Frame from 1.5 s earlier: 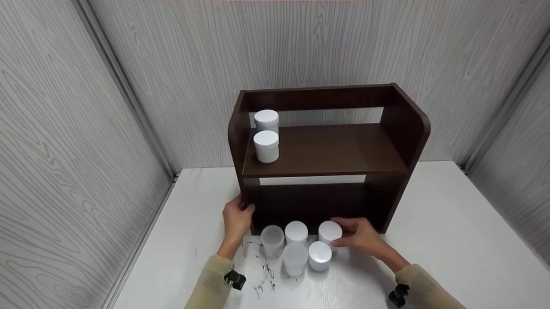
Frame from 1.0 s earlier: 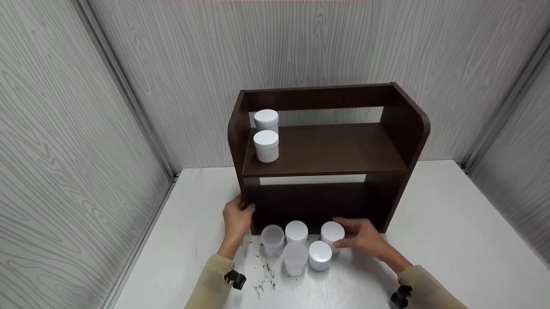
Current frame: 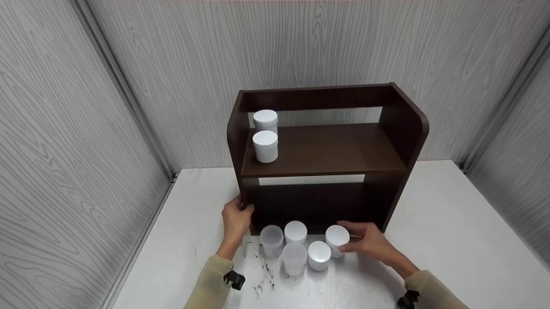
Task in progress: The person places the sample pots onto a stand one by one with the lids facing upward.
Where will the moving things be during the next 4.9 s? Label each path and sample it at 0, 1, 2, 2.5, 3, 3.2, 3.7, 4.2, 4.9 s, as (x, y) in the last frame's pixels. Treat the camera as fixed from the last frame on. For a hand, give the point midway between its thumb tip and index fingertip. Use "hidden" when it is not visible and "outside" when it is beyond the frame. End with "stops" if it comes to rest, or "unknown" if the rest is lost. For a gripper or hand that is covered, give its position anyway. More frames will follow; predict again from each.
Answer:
tall white lidded sample pot: (336, 239) (338, 240) (341, 239) (342, 239) (341, 237) (339, 235) (336, 227) (331, 209) (321, 170)

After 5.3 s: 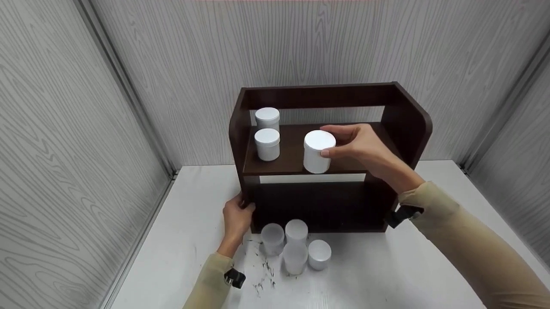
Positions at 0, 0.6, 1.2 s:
tall white lidded sample pot: (319, 150) (307, 133) (302, 124)
right hand: (316, 139) (305, 120) (299, 110)

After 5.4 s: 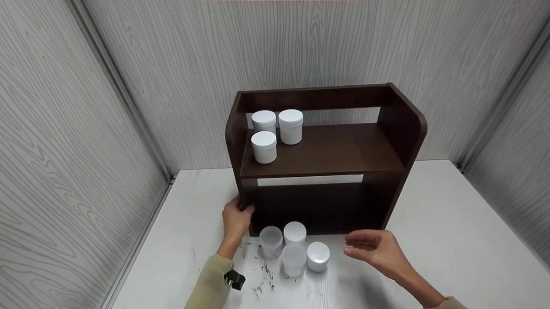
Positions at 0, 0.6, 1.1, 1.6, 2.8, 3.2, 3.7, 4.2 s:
right hand: (341, 240) (333, 252) (329, 249) (325, 248) (318, 248) stops

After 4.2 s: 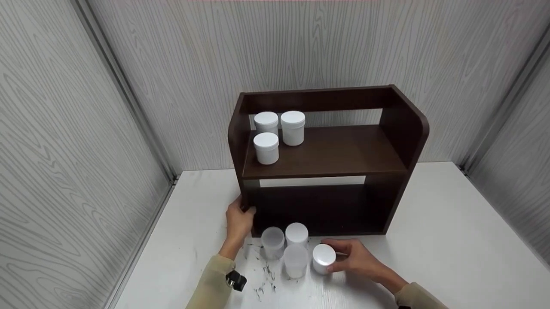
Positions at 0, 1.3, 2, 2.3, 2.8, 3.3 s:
short white lidded sample pot: (324, 258) (327, 254) (329, 243) (331, 234) (331, 221) (326, 204)
right hand: (321, 251) (324, 246) (326, 235) (327, 227) (327, 213) (322, 195)

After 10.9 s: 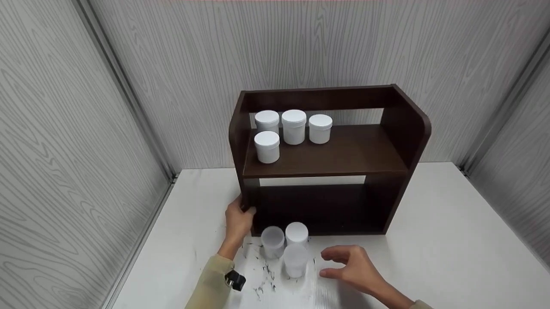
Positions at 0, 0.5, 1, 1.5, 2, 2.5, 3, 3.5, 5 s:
right hand: (317, 259) (304, 254) (299, 250) (297, 250) (296, 250) (296, 251) stops

